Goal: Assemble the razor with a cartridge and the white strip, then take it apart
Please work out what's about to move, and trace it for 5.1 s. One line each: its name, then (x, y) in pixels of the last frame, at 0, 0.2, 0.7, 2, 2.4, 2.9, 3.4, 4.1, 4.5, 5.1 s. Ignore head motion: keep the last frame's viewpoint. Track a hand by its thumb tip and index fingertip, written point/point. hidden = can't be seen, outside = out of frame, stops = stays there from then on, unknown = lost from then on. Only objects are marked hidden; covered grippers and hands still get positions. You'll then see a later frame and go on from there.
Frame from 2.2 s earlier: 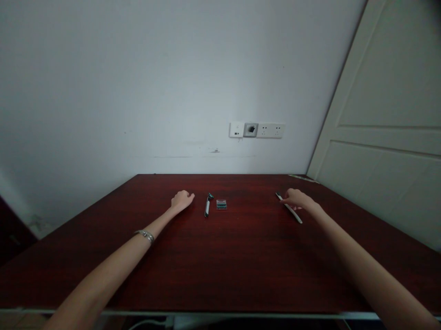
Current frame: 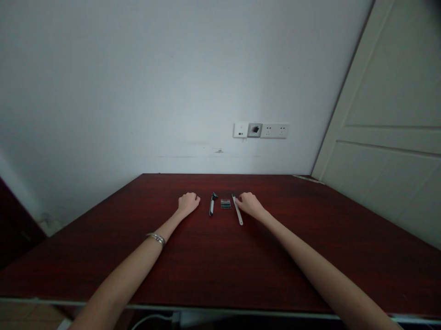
grey and black razor handle: (212, 206) (212, 206) (212, 206) (212, 206) (212, 206) (212, 206) (212, 205) (212, 205) (212, 204) (225, 195)
green razor cartridge: (216, 195) (216, 195) (216, 195) (216, 195) (216, 195) (216, 195) (215, 195) (215, 196) (215, 196) (226, 182)
left hand: (198, 197)/(195, 201) (198, 197)/(195, 201) (198, 198)/(197, 196) (198, 199)/(198, 197) (198, 198)/(198, 197) (197, 197)/(197, 198) (217, 204)/(209, 208) (214, 208)/(209, 210) (214, 207)/(209, 210) (225, 199)/(221, 205)
right hand: (237, 199)/(241, 203) (250, 195)/(251, 195) (256, 198)/(255, 195) (256, 199)/(255, 195) (256, 199)/(255, 195) (256, 199)/(254, 196) (256, 199)/(254, 197) (256, 199)/(254, 197) (256, 199)/(254, 197) (239, 191)/(234, 193)

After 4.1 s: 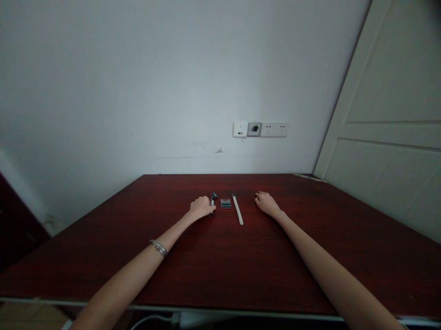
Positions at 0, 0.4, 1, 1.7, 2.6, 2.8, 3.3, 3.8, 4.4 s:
grey and black razor handle: (212, 204) (212, 204) (224, 194) (231, 200) (235, 198) (234, 201) (232, 204) (232, 206) (235, 200)
green razor cartridge: (215, 195) (214, 195) (226, 181) (232, 183) (229, 184) (228, 186) (226, 188) (225, 190) (212, 194)
left hand: (214, 207)/(209, 209) (213, 207)/(208, 209) (225, 198)/(221, 204) (231, 203)/(228, 210) (219, 174)/(229, 177) (219, 177)/(232, 179) (221, 179)/(236, 183) (222, 181)/(236, 185) (211, 180)/(220, 188)
right hand: (256, 198)/(255, 196) (256, 198)/(255, 196) (239, 190)/(234, 192) (233, 192)/(228, 191) (234, 185)/(230, 194) (231, 187)/(228, 197) (228, 189)/(228, 200) (227, 189)/(230, 200) (232, 186)/(229, 196)

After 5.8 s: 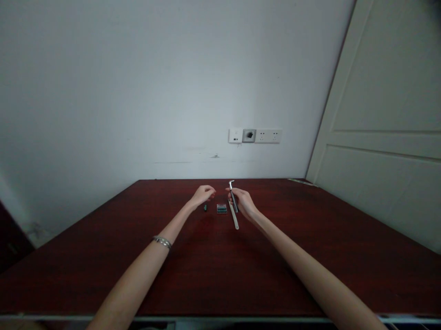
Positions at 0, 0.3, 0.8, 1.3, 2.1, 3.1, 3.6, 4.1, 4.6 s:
white toothbrush: (234, 214) (234, 214) (234, 214) (234, 214) (238, 184) (233, 185) stops
grey and black razor handle: (234, 197) (230, 197) (223, 196) (220, 197) stops
left hand: (215, 192)/(216, 193) (228, 204)/(229, 199) (230, 200)/(229, 201) (226, 199)/(224, 201) (221, 201)/(222, 202) stops
right hand: (231, 189)/(227, 190) (227, 192)/(228, 191) (231, 190)/(229, 190) (232, 211)/(233, 208) (242, 190)/(235, 184) stops

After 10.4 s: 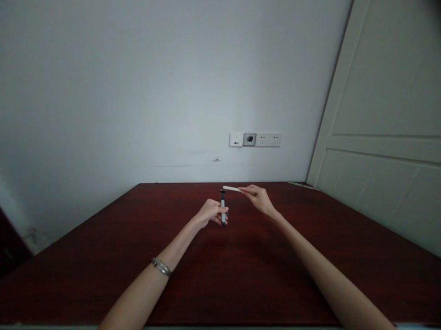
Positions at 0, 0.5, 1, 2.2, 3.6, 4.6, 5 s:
white toothbrush: (240, 191) (240, 192) (240, 191) (248, 188) (242, 212) (241, 214) (242, 210)
right hand: (243, 192)/(238, 188) (241, 193)/(237, 190) (242, 193)/(237, 190) (247, 190)/(245, 186) (241, 208)/(240, 220) stops

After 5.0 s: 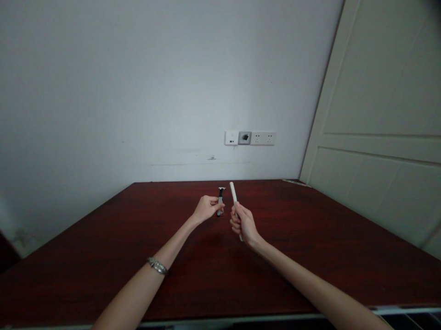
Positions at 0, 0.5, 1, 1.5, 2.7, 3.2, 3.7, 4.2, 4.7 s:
white toothbrush: (236, 207) (232, 212) (234, 209) (232, 212) (229, 214) (228, 209) (225, 214) (228, 209) (230, 186)
right hand: (236, 206)/(234, 216) (232, 205)/(231, 216) (233, 205)/(231, 217) (232, 204)/(233, 217) (229, 208)/(227, 219) (227, 204)/(226, 216) (225, 205)/(224, 217) (227, 204)/(226, 216) (229, 186)/(231, 193)

